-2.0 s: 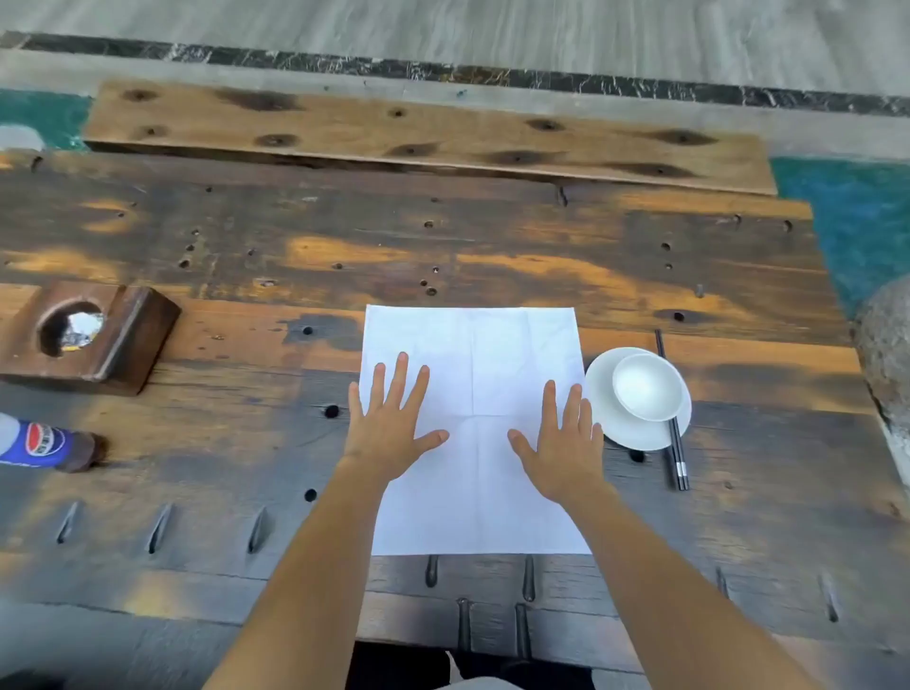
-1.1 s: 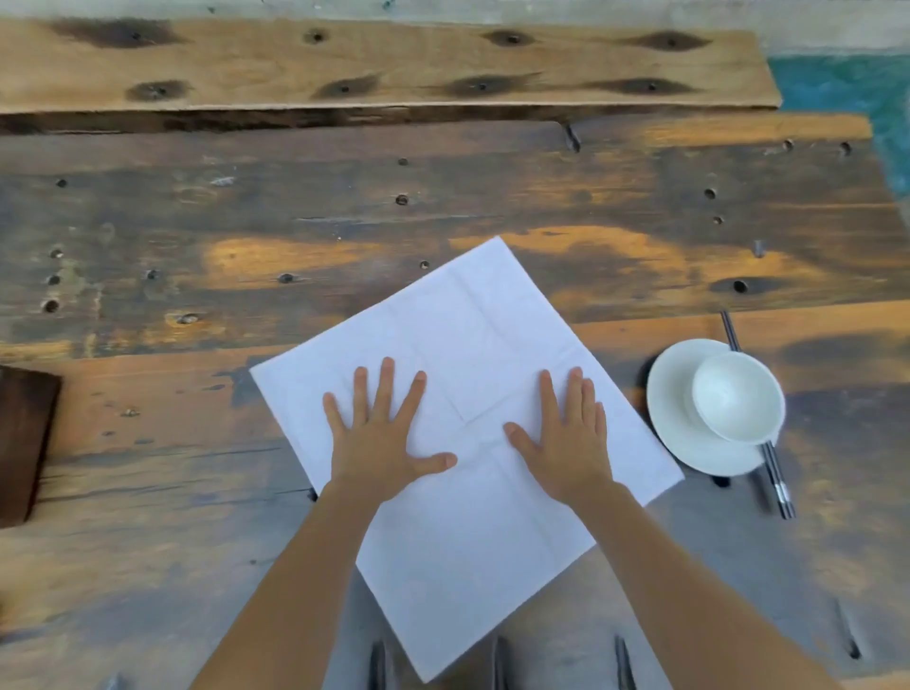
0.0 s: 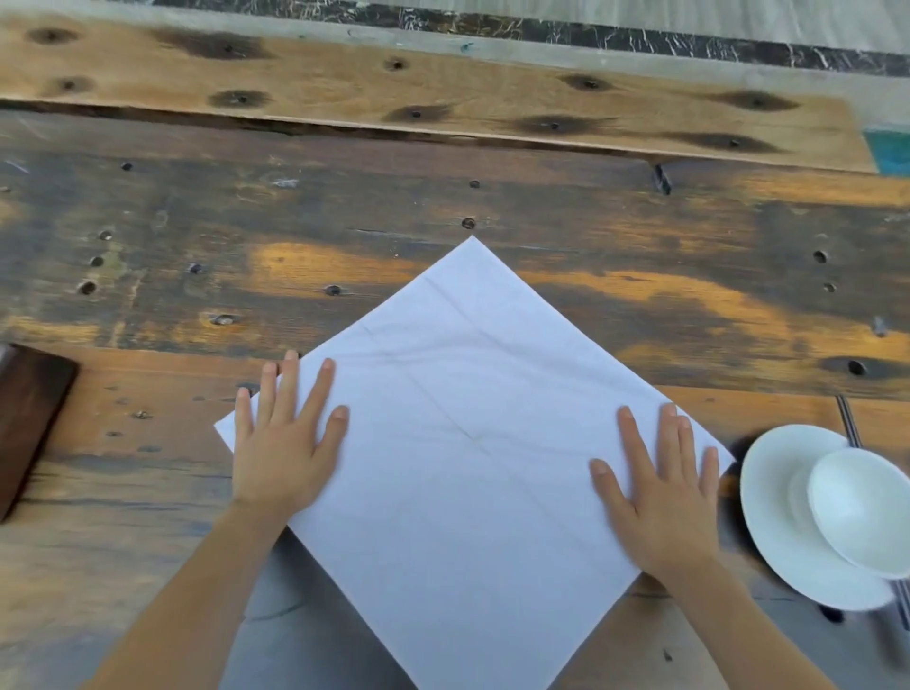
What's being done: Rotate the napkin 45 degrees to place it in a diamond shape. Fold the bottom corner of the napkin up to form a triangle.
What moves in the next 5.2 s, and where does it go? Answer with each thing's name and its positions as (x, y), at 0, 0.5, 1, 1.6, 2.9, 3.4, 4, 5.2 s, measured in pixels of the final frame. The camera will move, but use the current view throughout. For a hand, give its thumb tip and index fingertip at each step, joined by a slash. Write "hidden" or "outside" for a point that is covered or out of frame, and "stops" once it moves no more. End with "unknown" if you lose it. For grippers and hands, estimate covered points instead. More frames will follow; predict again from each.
white cloth napkin: (476, 450) (479, 448) (483, 425) (475, 443) (482, 435) (475, 429) (488, 434) (489, 370)
left hand: (336, 408)/(324, 365) (475, 430)/(460, 370) (490, 430)/(450, 371) (438, 390)/(426, 343) (425, 617)/(405, 541) (450, 417)/(444, 370) (440, 497)/(451, 453) (453, 386)/(457, 392)
right hand: (605, 464)/(629, 413) (434, 413)/(426, 364) (446, 297)/(442, 257) (484, 392)/(490, 350) (612, 462)/(641, 416) (492, 429)/(502, 381) (555, 445)/(559, 416) (539, 405)/(537, 408)

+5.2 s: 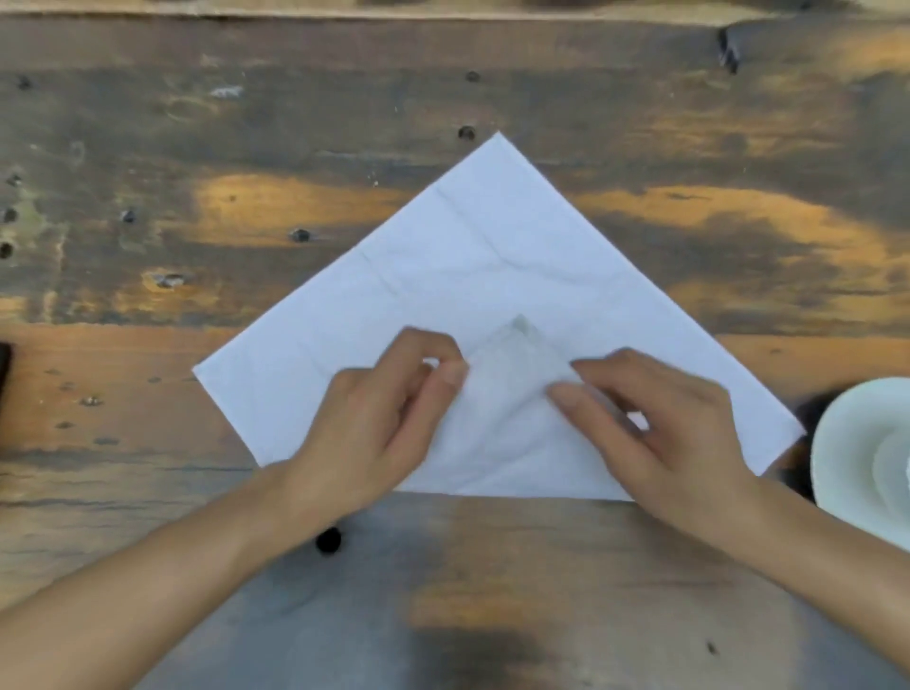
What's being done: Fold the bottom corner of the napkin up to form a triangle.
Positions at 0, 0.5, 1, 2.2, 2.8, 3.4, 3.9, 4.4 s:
white cloth napkin: (500, 341) (494, 322) (494, 318) (485, 538) (478, 540) (491, 523) (501, 520) (513, 525)
left hand: (453, 368)/(459, 376) (444, 158)/(437, 177) (444, 171)/(415, 202) (396, 428)/(359, 468) (469, 522)/(444, 453) (466, 519)/(437, 446) (459, 518)/(431, 450) (446, 593)/(405, 520)
right hand: (570, 386)/(566, 387) (529, 175)/(542, 188) (537, 167)/(551, 185) (525, 363)/(547, 386) (479, 493)/(496, 427) (514, 519)/(547, 441) (656, 557)/(688, 482) (648, 586)/(667, 506)

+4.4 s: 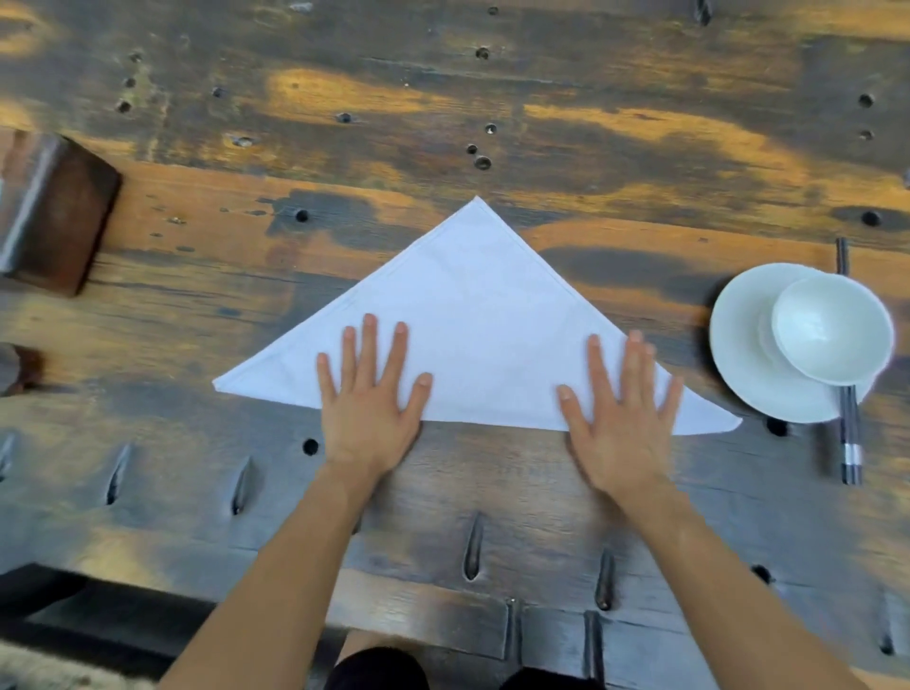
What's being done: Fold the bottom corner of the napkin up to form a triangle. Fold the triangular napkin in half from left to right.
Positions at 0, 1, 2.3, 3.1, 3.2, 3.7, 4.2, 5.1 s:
white cloth napkin: (478, 339) (461, 346) (459, 339) (471, 333) (473, 337) (468, 340) (489, 338) (489, 315)
left hand: (421, 376)/(397, 326) (280, 366)/(245, 325) (329, 382)/(290, 338) (449, 415)/(430, 365) (402, 409)/(381, 362) (273, 397)/(237, 364) (502, 378)/(480, 321) (508, 277)/(514, 226)
right hand: (572, 387)/(599, 342) (262, 420)/(307, 363) (636, 447)/(706, 416) (638, 448)/(703, 417) (638, 448)/(705, 416) (637, 449)/(704, 417) (538, 387)/(567, 336) (486, 381)/(518, 332)

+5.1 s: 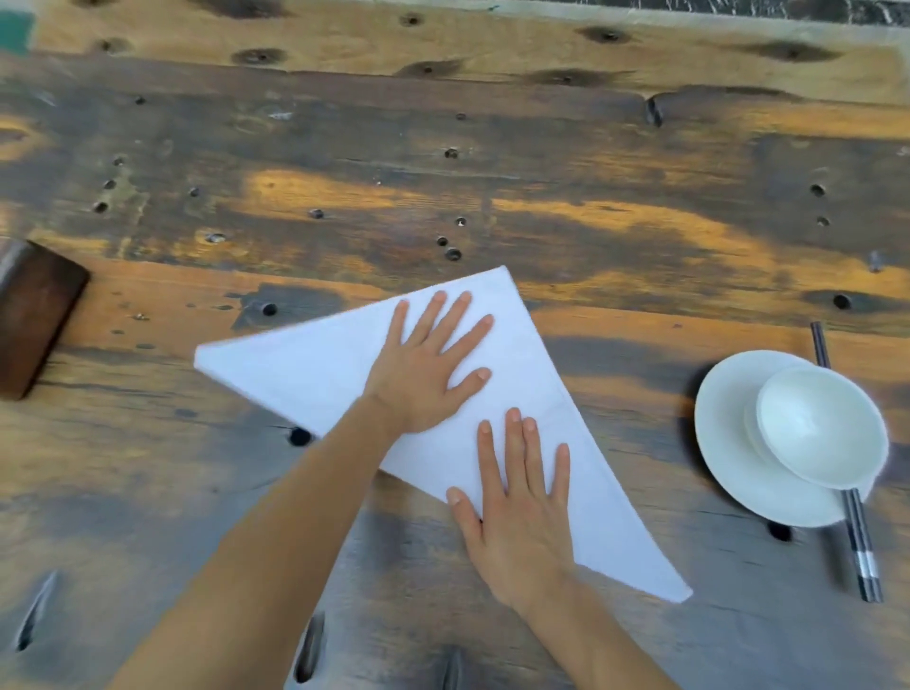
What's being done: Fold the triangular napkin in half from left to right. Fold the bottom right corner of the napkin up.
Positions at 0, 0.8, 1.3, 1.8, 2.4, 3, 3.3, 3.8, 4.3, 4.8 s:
white cloth napkin: (462, 410) (475, 363) (467, 364) (462, 362) (467, 354) (470, 360) (467, 366) (454, 341) (452, 334) (452, 333)
left hand: (480, 369)/(485, 316) (478, 465)/(470, 401) (498, 515)/(473, 432) (514, 564)/(473, 436) (517, 586)/(503, 487) (498, 553)/(493, 483) (471, 508)/(473, 474) (427, 447)/(421, 422) (412, 431)/(413, 406) (411, 419)/(402, 407)
right hand: (460, 484)/(493, 427) (502, 515)/(532, 451) (507, 541)/(537, 462) (546, 627)/(572, 541) (542, 565)/(559, 564) (549, 542)/(556, 505) (544, 537)/(526, 484) (535, 353)/(536, 353) (552, 324)/(571, 354) (554, 313)/(569, 342)

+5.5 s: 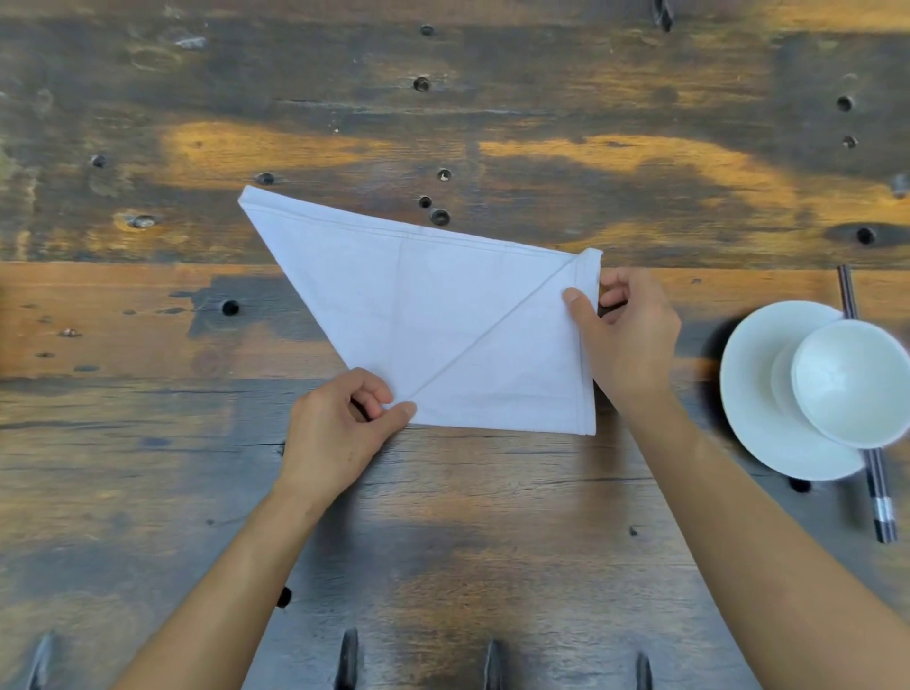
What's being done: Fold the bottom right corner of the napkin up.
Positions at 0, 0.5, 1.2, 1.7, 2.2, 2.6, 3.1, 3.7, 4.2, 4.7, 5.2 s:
left hand: (410, 406)/(389, 408) (474, 320)/(464, 261) (475, 309)/(453, 250) (478, 306)/(449, 250) (470, 385)/(442, 312) (437, 388)/(417, 326) (420, 458)/(415, 400) (427, 472)/(414, 412) (461, 513)/(432, 436) (454, 503)/(415, 431) (444, 499)/(411, 436)
right hand: (574, 291)/(599, 282) (586, 249)/(589, 245) (587, 229)/(591, 233) (583, 226)/(587, 222) (473, 400)/(496, 328) (468, 432)/(498, 348) (414, 517)/(452, 413) (513, 493)/(566, 412) (396, 507)/(438, 414) (378, 508)/(409, 418) (413, 504)/(462, 418)

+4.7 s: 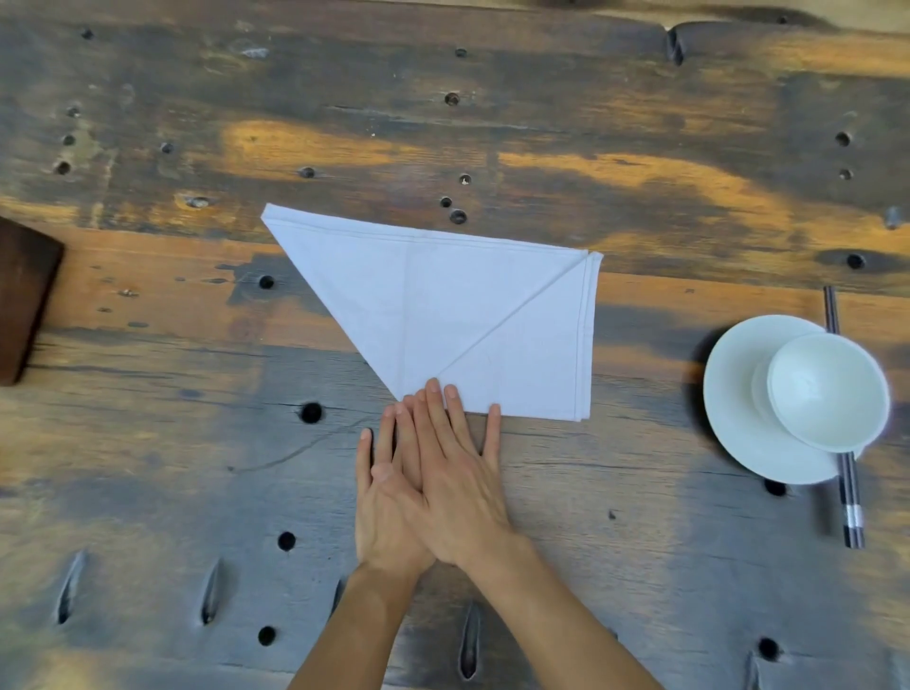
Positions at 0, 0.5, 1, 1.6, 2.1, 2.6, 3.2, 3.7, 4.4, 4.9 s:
white cloth napkin: (462, 309) (459, 309) (459, 309) (468, 313) (470, 328) (469, 326) stops
left hand: (449, 475)/(419, 405) (440, 470)/(415, 411) (452, 462)/(418, 410) (450, 459)/(418, 406) (402, 429)/(394, 382) (395, 425)/(395, 381) stops
right hand: (380, 462)/(415, 392) (412, 465)/(462, 396) (471, 468)/(521, 405) (496, 484)/(544, 422) (393, 472)/(426, 406) (368, 441)/(406, 368) (415, 431)/(454, 360) (496, 418)/(528, 353) (560, 398)/(593, 336) (481, 394)/(521, 328)

